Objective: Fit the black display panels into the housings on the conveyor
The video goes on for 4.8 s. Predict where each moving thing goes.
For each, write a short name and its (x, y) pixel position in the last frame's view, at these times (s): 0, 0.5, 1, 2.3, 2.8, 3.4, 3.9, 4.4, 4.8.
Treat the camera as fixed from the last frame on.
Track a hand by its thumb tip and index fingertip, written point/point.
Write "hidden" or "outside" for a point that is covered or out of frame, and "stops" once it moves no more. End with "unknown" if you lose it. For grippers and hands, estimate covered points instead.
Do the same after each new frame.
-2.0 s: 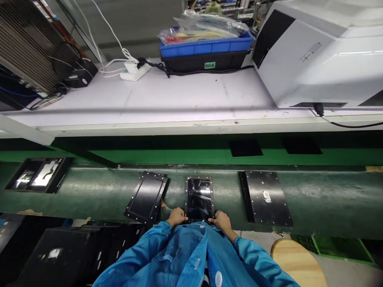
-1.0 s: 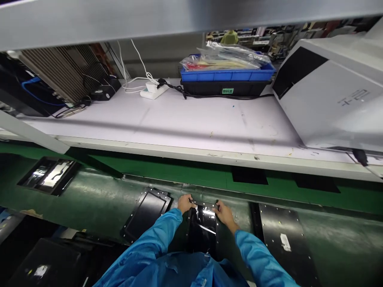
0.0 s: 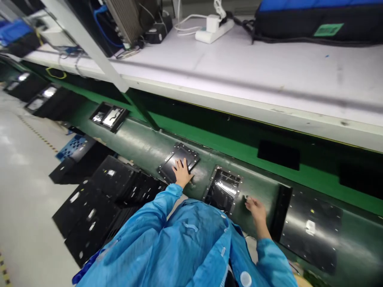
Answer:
black housing with white stickers: (178, 164) (180, 166) (223, 188) (352, 262) (344, 248) (335, 255) stops
black housing with screw studs: hidden hidden (175, 167) (175, 167) (175, 167) (181, 166) (190, 163) (211, 183) (214, 180)
left hand: (193, 173)/(186, 160) (186, 175)/(185, 170) (206, 175)/(204, 173) (277, 223)/(273, 221) (220, 179)/(218, 173) (182, 169)/(171, 165) (190, 170)/(180, 166) unknown
right hand: (246, 197)/(247, 198) (222, 196)/(222, 197) (230, 192)/(224, 194) (326, 233)/(325, 245) (338, 243)/(340, 247) (222, 189)/(223, 188) (194, 177)/(199, 178) (210, 193)/(212, 195) (210, 175)/(213, 173)

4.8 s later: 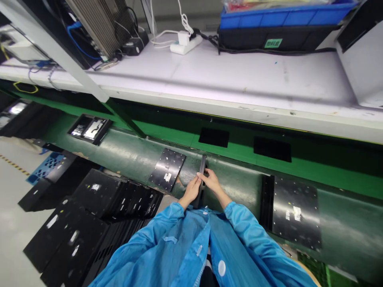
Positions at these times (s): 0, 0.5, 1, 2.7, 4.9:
black housing with screw studs: (202, 177) (198, 176) (190, 180) (163, 169) (163, 169)
black housing with screw studs: (204, 179) (200, 176) (202, 179) (213, 180) (213, 180)
glossy black display panel: (272, 149) (272, 149) (272, 149) (200, 146) hidden
left hand: (200, 178)/(203, 175) (196, 175)/(198, 179) (174, 175)/(176, 175) (201, 173)/(201, 171) unknown
right hand: (198, 173)/(201, 171) (194, 169)/(200, 170) (202, 173)/(204, 171) (216, 173)/(213, 177) (209, 177)/(206, 181)

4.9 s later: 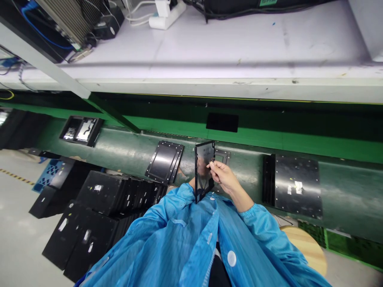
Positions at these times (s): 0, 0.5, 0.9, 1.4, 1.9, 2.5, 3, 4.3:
glossy black display panel: hidden (205, 170) (215, 167) stops
right hand: (210, 163)/(208, 168) (214, 161)/(210, 164) (226, 158)/(216, 162) (219, 166)/(221, 166) (223, 175)/(228, 172) (221, 191)/(226, 192) (220, 191)/(225, 193) unknown

